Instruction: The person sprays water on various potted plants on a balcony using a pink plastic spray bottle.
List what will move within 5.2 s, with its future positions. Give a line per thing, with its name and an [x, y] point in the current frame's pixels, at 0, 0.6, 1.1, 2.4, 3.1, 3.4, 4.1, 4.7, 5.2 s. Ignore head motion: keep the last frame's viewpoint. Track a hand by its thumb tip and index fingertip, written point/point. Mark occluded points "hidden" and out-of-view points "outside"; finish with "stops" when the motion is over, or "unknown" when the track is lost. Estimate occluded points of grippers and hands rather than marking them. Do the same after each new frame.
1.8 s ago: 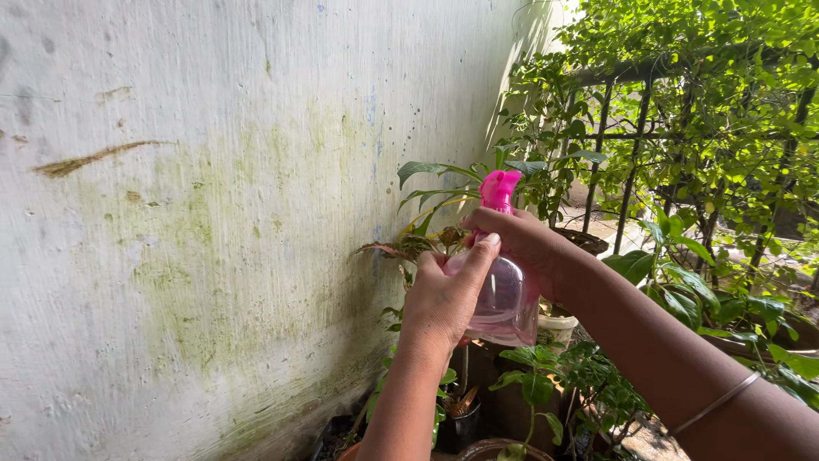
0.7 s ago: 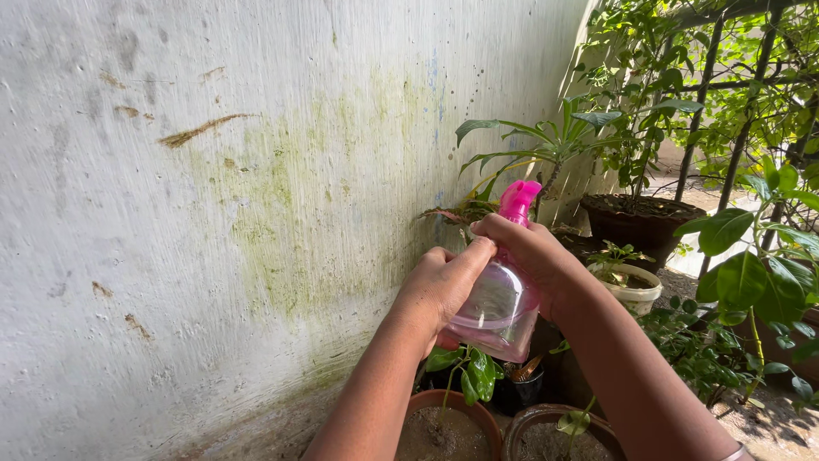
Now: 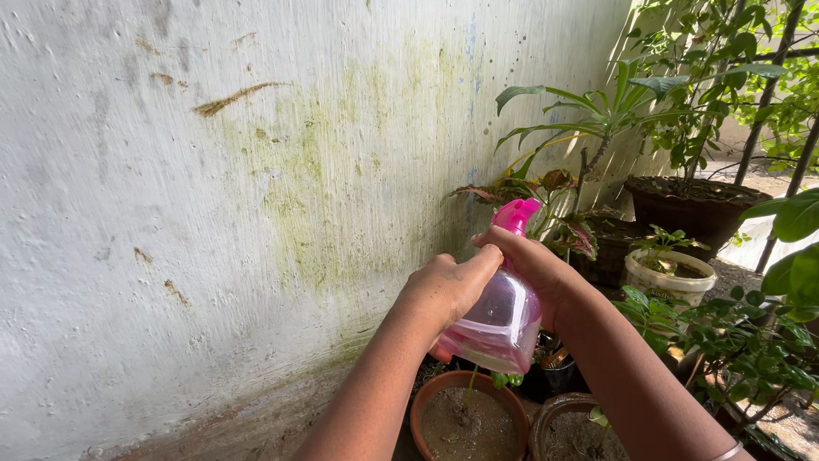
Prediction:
pink plastic spray bottle: [499, 293] [545, 297] [627, 276] outside outside outside outside outside outside
left hand: [502, 252]/[458, 271] [543, 259]/[508, 286] [646, 235]/[586, 262] outside/[818, 237] outside outside outside outside outside
right hand: [481, 239]/[473, 257] [520, 240]/[509, 258] [597, 218]/[584, 237] outside outside outside outside outside outside

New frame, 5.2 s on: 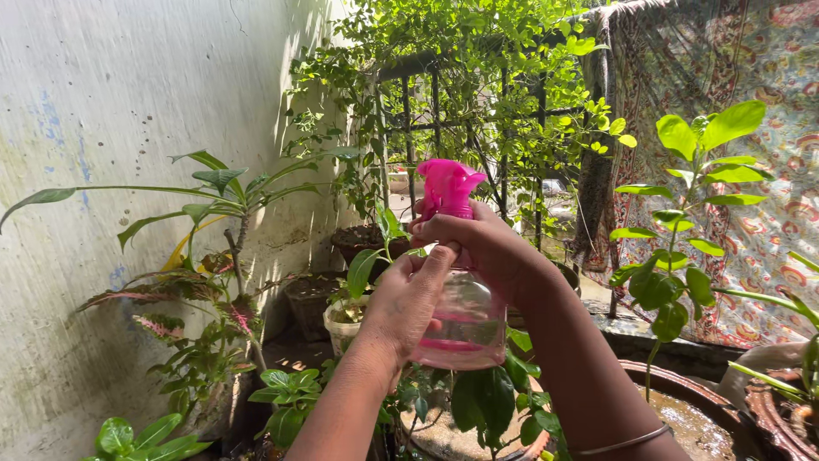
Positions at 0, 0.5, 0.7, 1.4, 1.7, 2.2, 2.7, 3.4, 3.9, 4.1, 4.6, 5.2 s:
pink plastic spray bottle: [456, 277] [511, 266] [535, 253] [567, 271] [579, 273] [602, 282] [576, 278] [581, 289] [564, 288] [556, 277] [552, 263] [510, 262]
left hand: [448, 246]/[443, 270] [507, 233]/[498, 265] [536, 227]/[506, 237] [572, 250]/[516, 270] [585, 254]/[528, 271] [604, 276]/[547, 286] [581, 289]/[539, 287] [587, 293]/[542, 293] [572, 289]/[528, 295] [568, 277]/[517, 283] [564, 251]/[504, 269] [514, 237]/[469, 271]
right hand: [425, 228]/[418, 216] [478, 217]/[469, 201] [504, 200]/[493, 179] [534, 227]/[526, 212] [551, 228]/[549, 224] [566, 239]/[572, 234] [548, 234]/[557, 220] [560, 253]/[560, 248] [542, 249]/[543, 251] [535, 241]/[533, 248] [523, 218]/[522, 226] [481, 204]/[483, 212]

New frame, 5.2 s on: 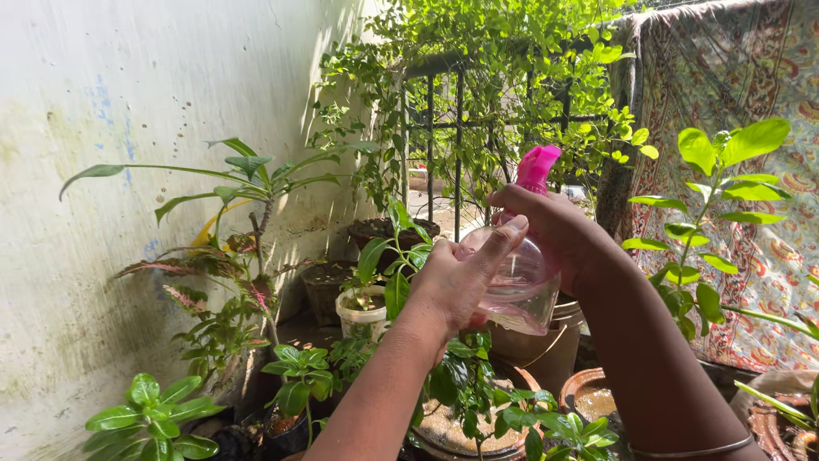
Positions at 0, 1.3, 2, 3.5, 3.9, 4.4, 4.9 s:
pink plastic spray bottle: [520, 252] [402, 252] [352, 277] [440, 283] [510, 284] [596, 266] [626, 308]
left hand: [524, 226]/[479, 259] [382, 221]/[387, 254] [326, 241]/[347, 275] [424, 255]/[432, 276] [508, 252]/[500, 277] [603, 228]/[564, 246] [634, 275]/[590, 300]
right hand: [496, 195]/[498, 203] [381, 193]/[392, 200] [345, 223]/[347, 232] [412, 234]/[416, 239] [480, 239]/[478, 248] [564, 209]/[548, 224] [584, 261]/[571, 269]

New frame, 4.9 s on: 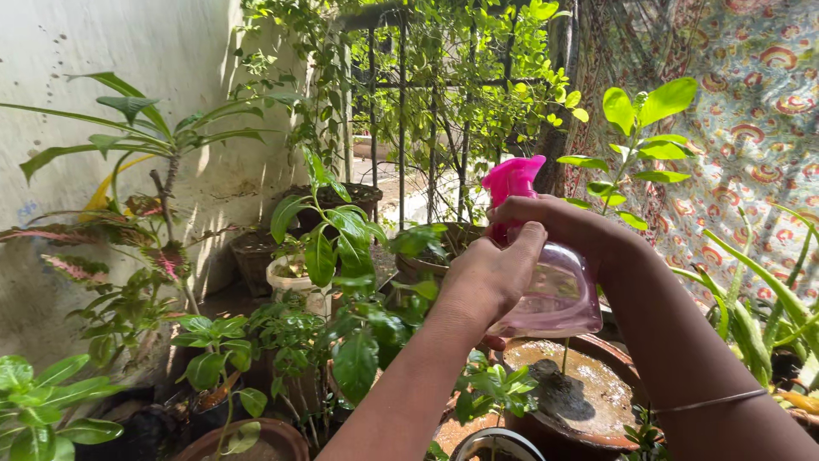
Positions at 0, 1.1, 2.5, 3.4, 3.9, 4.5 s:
pink plastic spray bottle: [537, 259] [616, 260] [526, 312] [514, 330] [529, 288] [495, 263]
left hand: [542, 224]/[508, 253] [603, 229]/[565, 268] [516, 280]/[518, 310] [520, 297]/[500, 319] [541, 259]/[534, 291] [495, 246]/[469, 263]
right hand: [501, 214]/[491, 224] [587, 211]/[587, 212] [532, 268]/[563, 281] [520, 284]/[520, 292] [512, 235]/[509, 243] [472, 220]/[472, 224]

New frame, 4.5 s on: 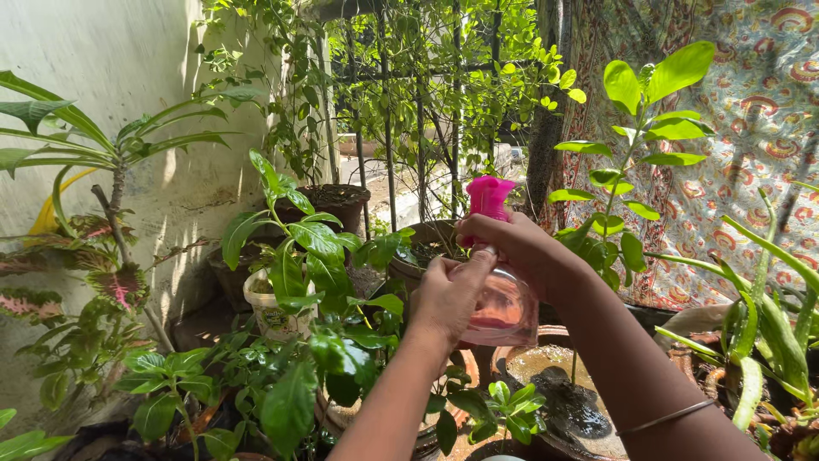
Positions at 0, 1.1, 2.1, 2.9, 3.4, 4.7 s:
pink plastic spray bottle: [494, 273] [617, 299] [539, 286] [490, 256] [468, 202] [533, 194]
left hand: [492, 255]/[465, 273] [627, 280]/[577, 293] [532, 265]/[502, 285] [488, 235]/[462, 251] [458, 175]/[438, 198] [522, 171]/[498, 195]
right hand: [464, 225]/[465, 230] [582, 253]/[572, 259] [511, 241]/[509, 246] [467, 206]/[467, 211] [436, 146]/[443, 153] [494, 143]/[497, 146]

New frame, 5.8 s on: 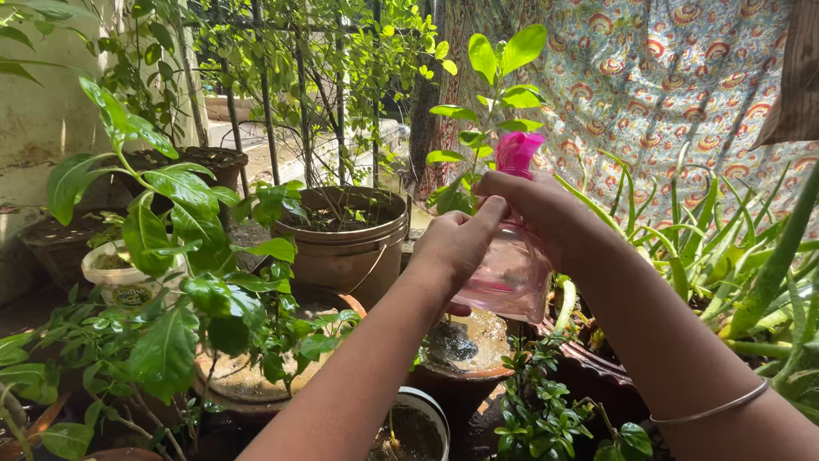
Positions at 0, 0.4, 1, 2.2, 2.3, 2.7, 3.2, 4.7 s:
pink plastic spray bottle: [509, 238] [521, 265] [570, 224] [641, 274] [649, 278] [650, 285] [637, 291] [601, 303]
left hand: [503, 200]/[483, 233] [507, 231]/[503, 260] [566, 200]/[545, 229] [637, 247]/[622, 271] [645, 248]/[633, 272] [644, 256]/[631, 267] [632, 266]/[613, 288] [581, 275]/[564, 309]
right hand: [479, 186]/[480, 192] [498, 216]/[491, 220] [557, 164]/[562, 167] [627, 224]/[630, 230] [633, 229]/[632, 233] [636, 236]/[640, 240] [623, 239]/[632, 237] [578, 248]/[600, 243]

